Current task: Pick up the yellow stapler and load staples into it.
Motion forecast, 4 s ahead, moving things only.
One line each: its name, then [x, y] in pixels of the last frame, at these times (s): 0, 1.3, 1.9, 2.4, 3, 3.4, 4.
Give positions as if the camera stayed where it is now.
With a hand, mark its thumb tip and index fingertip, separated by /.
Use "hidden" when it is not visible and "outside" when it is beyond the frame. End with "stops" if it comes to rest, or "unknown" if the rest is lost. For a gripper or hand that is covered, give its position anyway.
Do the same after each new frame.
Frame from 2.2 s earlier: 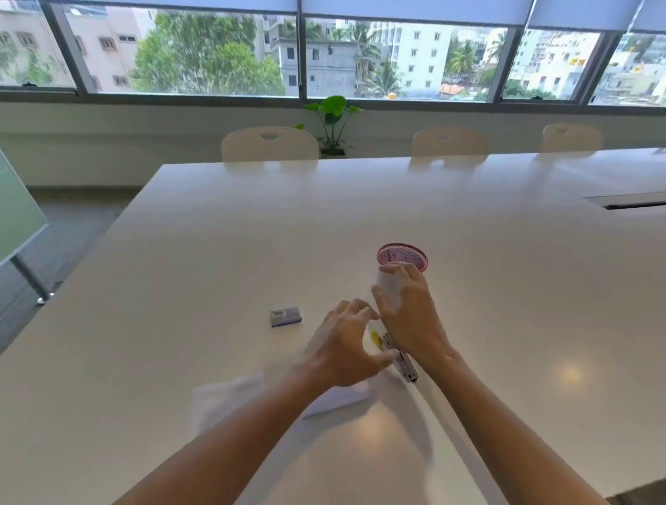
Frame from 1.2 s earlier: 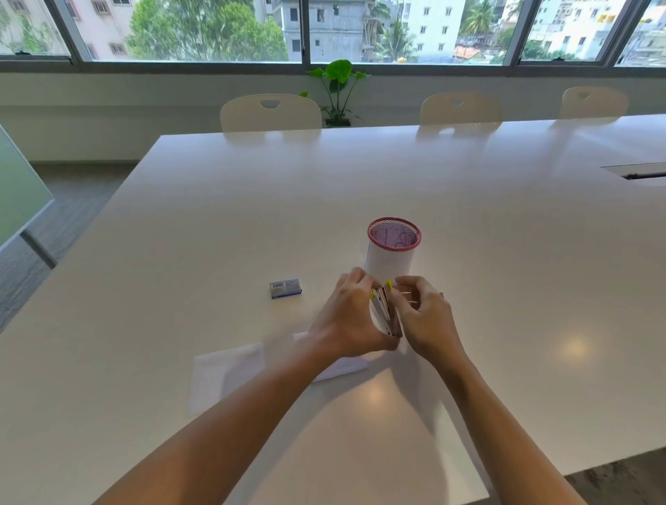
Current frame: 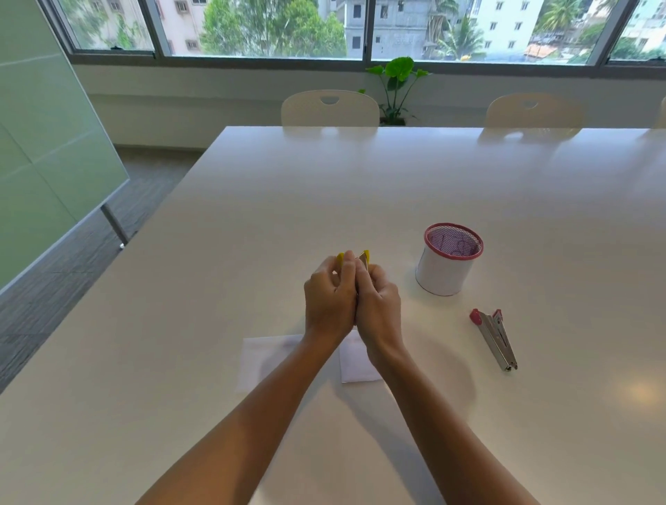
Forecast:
yellow stapler: [354, 264] [367, 275] [317, 275] [309, 291] [327, 306] [333, 316] [328, 322]
left hand: [346, 255]/[355, 274] [314, 246]/[336, 252] [279, 241]/[302, 254] [287, 248]/[308, 263] [316, 258]/[338, 280] [325, 265]/[344, 290] [321, 273]/[340, 294]
right hand: [355, 258]/[345, 278] [394, 251]/[381, 250] [331, 283]/[334, 277] [322, 286]/[323, 285] [337, 266]/[322, 256] [342, 268]/[332, 263] [340, 287]/[330, 280]

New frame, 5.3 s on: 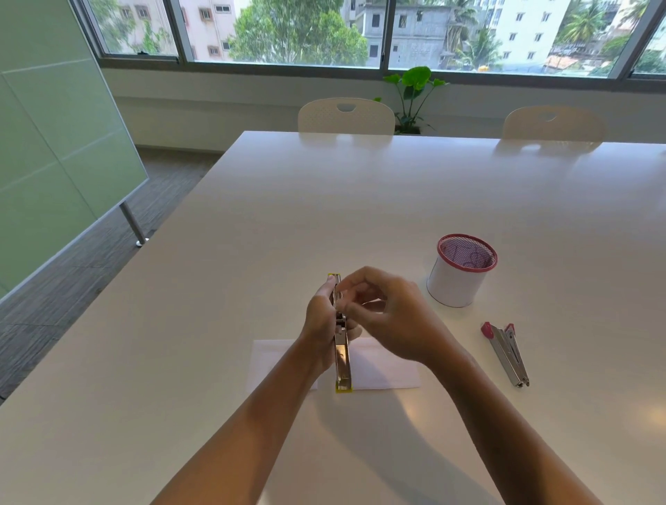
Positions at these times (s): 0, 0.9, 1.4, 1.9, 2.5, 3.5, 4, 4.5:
yellow stapler: [341, 331] [348, 334] [347, 320] [344, 322] [348, 338] [349, 330] [353, 332] [357, 332]
left hand: [333, 277]/[355, 296] [343, 278]/[360, 297] [343, 261]/[363, 285] [341, 265]/[363, 284] [354, 282]/[365, 309] [343, 275]/[361, 297] [348, 271]/[365, 294] [349, 278]/[355, 292]
right hand: [345, 300]/[341, 291] [349, 312]/[360, 285] [348, 305]/[362, 281] [347, 306]/[356, 285] [358, 303]/[352, 295] [428, 259]/[428, 249] [466, 250]/[472, 239] [421, 263]/[420, 252]

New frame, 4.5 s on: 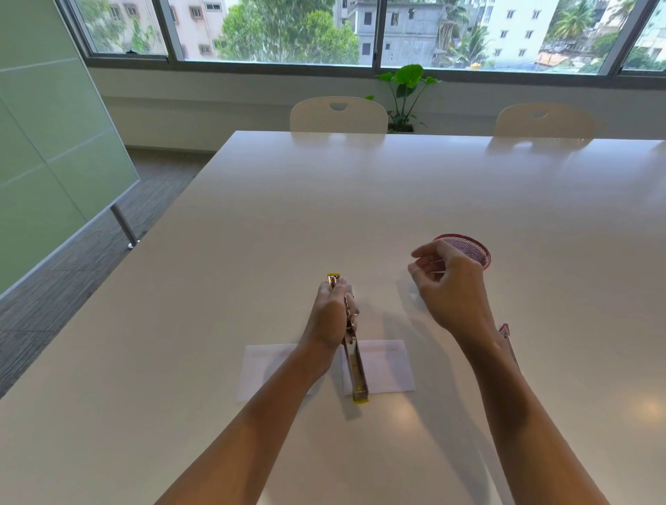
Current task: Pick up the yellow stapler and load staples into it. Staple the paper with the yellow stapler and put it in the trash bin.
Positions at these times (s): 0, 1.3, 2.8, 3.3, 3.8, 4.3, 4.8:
yellow stapler: [350, 336] [193, 342] [202, 341] stops
small staple box: hidden [336, 293] [312, 291] [316, 288] [325, 293] stops
left hand: [342, 281]/[348, 295] [228, 279]/[243, 302] [299, 314]/[289, 278] [310, 297]/[299, 282] [317, 306]/[309, 288] [323, 312]/[316, 294] [318, 313]/[318, 290]
right hand: [414, 264]/[414, 254] [338, 298]/[333, 285] [314, 298]/[309, 281] [317, 289]/[335, 257] [333, 288]/[347, 277] [338, 286]/[354, 282] [340, 277]/[360, 273]

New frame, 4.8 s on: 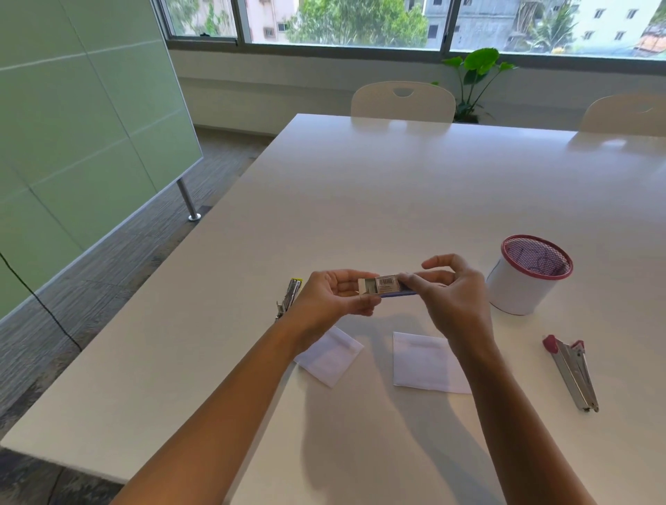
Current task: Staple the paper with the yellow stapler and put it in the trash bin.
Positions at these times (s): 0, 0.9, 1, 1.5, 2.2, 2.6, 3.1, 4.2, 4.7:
small staple box: [388, 285] [374, 288] [374, 290] [373, 294] [400, 288] [397, 284] [398, 284] [392, 279] [396, 289]
left hand: [377, 301]/[378, 278] [386, 303]/[387, 280] [385, 306]/[387, 283] [384, 313]/[384, 289] [391, 302]/[390, 281] [388, 292]/[387, 278] [373, 284]/[384, 282] [380, 278]/[380, 275] [313, 234]/[318, 231]
right hand: [403, 267]/[424, 266] [384, 286]/[380, 289] [384, 289]/[379, 291] [381, 292]/[380, 291] [425, 259]/[421, 258] [427, 270]/[420, 274] [423, 268]/[417, 272] [406, 275]/[401, 279] [406, 277]/[402, 281]

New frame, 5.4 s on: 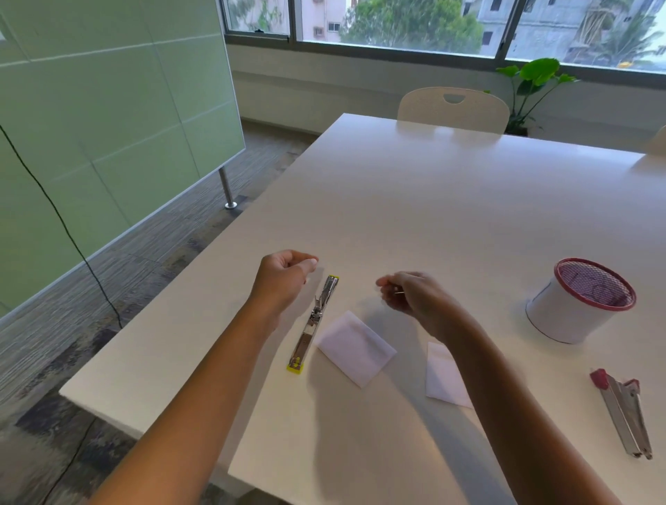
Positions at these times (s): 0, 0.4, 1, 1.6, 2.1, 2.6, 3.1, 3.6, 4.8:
yellow stapler: [314, 321] [308, 325] [314, 304] [369, 313] [404, 321] [413, 327] [421, 327] [419, 334] [428, 334]
strip of staples: [398, 291] hidden hidden hidden [446, 289] [433, 297] [436, 300] [436, 311] hidden
left hand: [311, 261]/[317, 259] [290, 277]/[304, 286] [320, 263]/[335, 288] [381, 285]/[396, 300] [414, 297]/[434, 317] [425, 305]/[445, 324] [428, 308]/[441, 325] [427, 317]/[446, 335] [439, 312]/[459, 338]
right hand: [389, 280]/[379, 285] [298, 309]/[323, 307] [324, 275]/[328, 279] [430, 275]/[421, 274] [457, 289]/[447, 285] [442, 292]/[434, 291] [443, 294]/[439, 290] [439, 300]/[438, 300] [480, 296]/[452, 305]

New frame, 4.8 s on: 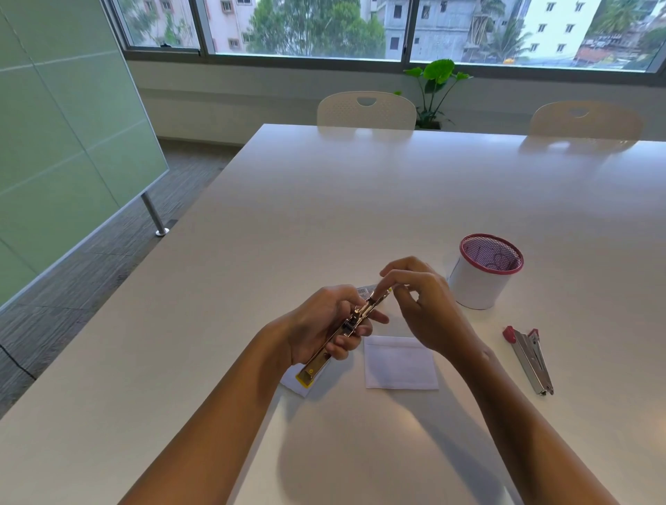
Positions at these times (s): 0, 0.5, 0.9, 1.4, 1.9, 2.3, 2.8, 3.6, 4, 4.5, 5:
yellow stapler: [346, 330] [349, 330] [350, 328] [349, 330] [345, 314] [344, 312] [357, 294] [388, 304] [398, 299] [400, 299] [409, 292]
left hand: [363, 306]/[386, 326] [368, 305]/[390, 323] [373, 293]/[381, 321] [367, 295]/[382, 316] [350, 281]/[378, 290] [342, 278]/[364, 282] [355, 285]/[376, 283] [398, 287]/[411, 302] [407, 286]/[419, 292] [407, 287]/[419, 289] [413, 289]/[424, 290]
right hand: [399, 283]/[376, 297] [419, 270]/[397, 275] [421, 270]/[402, 274] [418, 272]/[400, 274] [385, 286]/[380, 285] [360, 337]/[349, 318] [350, 323]/[351, 305] [394, 263]/[403, 256] [406, 258]/[380, 273] [401, 262]/[378, 281] [409, 264]/[384, 284]

